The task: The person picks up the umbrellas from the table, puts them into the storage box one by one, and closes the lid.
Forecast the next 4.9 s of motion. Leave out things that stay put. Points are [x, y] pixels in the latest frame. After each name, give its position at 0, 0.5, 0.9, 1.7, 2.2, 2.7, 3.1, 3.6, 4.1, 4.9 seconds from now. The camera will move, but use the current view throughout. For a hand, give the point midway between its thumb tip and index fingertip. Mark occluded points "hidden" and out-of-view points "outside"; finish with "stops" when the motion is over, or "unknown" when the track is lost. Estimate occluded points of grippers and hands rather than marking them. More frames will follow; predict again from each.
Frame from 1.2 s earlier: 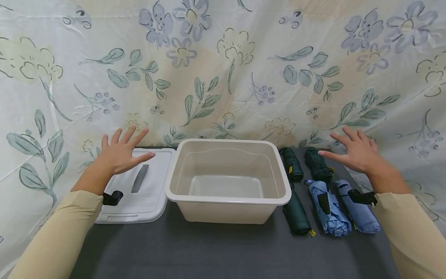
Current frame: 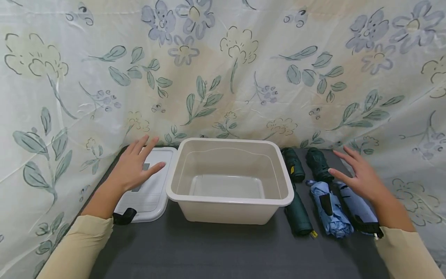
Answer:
left hand: [161, 151] [165, 153] [171, 153] [174, 153] [176, 154] [177, 155] stops
right hand: [336, 161] [345, 171] [349, 181] [353, 192] [352, 194] [352, 200] stops

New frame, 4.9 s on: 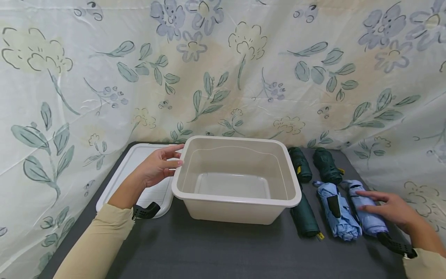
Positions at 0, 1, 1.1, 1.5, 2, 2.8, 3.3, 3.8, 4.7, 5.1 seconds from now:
tightly rolled lavender-blue umbrella: [366, 208] [361, 190] [361, 189] [356, 187] [346, 179] [330, 169] [322, 163] [299, 161] [258, 154] [247, 153]
right hand: [361, 200] [357, 182] [357, 180] [353, 180] [345, 173] [328, 162] [320, 155] [297, 151] [256, 143] [244, 144]

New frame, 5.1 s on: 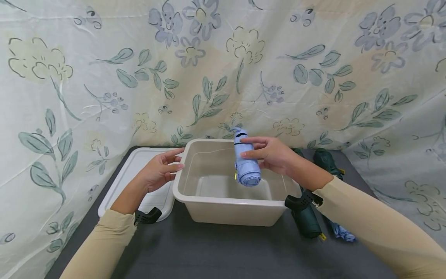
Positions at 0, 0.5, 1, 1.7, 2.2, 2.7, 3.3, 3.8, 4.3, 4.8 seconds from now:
tightly rolled lavender-blue umbrella: [246, 157] [235, 162] [223, 172] [214, 180] [207, 183] [203, 186] stops
right hand: [243, 148] [230, 152] [217, 163] [208, 175] [202, 180] [204, 180] [219, 157] [244, 148] [275, 141] [306, 152]

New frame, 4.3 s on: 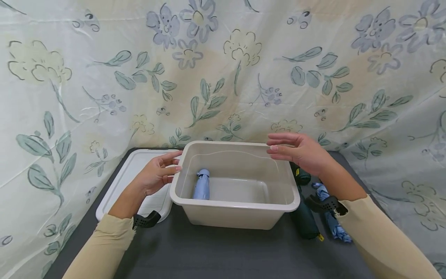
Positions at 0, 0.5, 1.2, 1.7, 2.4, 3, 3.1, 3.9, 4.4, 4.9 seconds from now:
loosely folded blue umbrella with black strap: [332, 214] [332, 214] [332, 214] [332, 214] [332, 214] [332, 214] [332, 214] [318, 224] [312, 222] [308, 218]
right hand: [272, 142] [303, 152] [336, 175] [344, 189] [340, 199] [336, 197] [335, 198] [331, 207] [327, 206] [324, 207]

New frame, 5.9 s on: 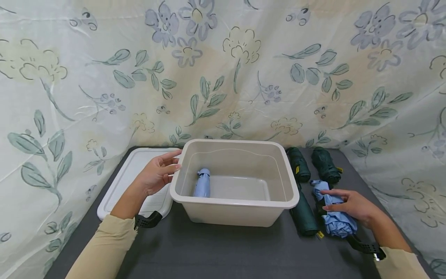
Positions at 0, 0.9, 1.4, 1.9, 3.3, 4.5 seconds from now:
loosely folded blue umbrella with black strap: [332, 209] [333, 209] [335, 207] [335, 197] [321, 168] [277, 157]
right hand: [325, 200] [325, 201] [327, 199] [329, 187] [316, 157] [272, 146]

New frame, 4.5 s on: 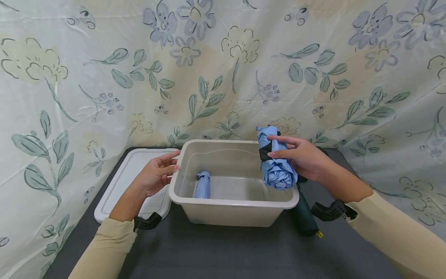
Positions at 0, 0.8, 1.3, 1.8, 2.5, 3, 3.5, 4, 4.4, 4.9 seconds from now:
loosely folded blue umbrella with black strap: [275, 157] [245, 165] [237, 164] [229, 171] [224, 179] [219, 183] [223, 185] stops
right hand: [271, 146] [240, 153] [230, 155] [223, 163] [219, 173] [217, 178] [221, 170] [226, 163] [232, 158] [245, 155]

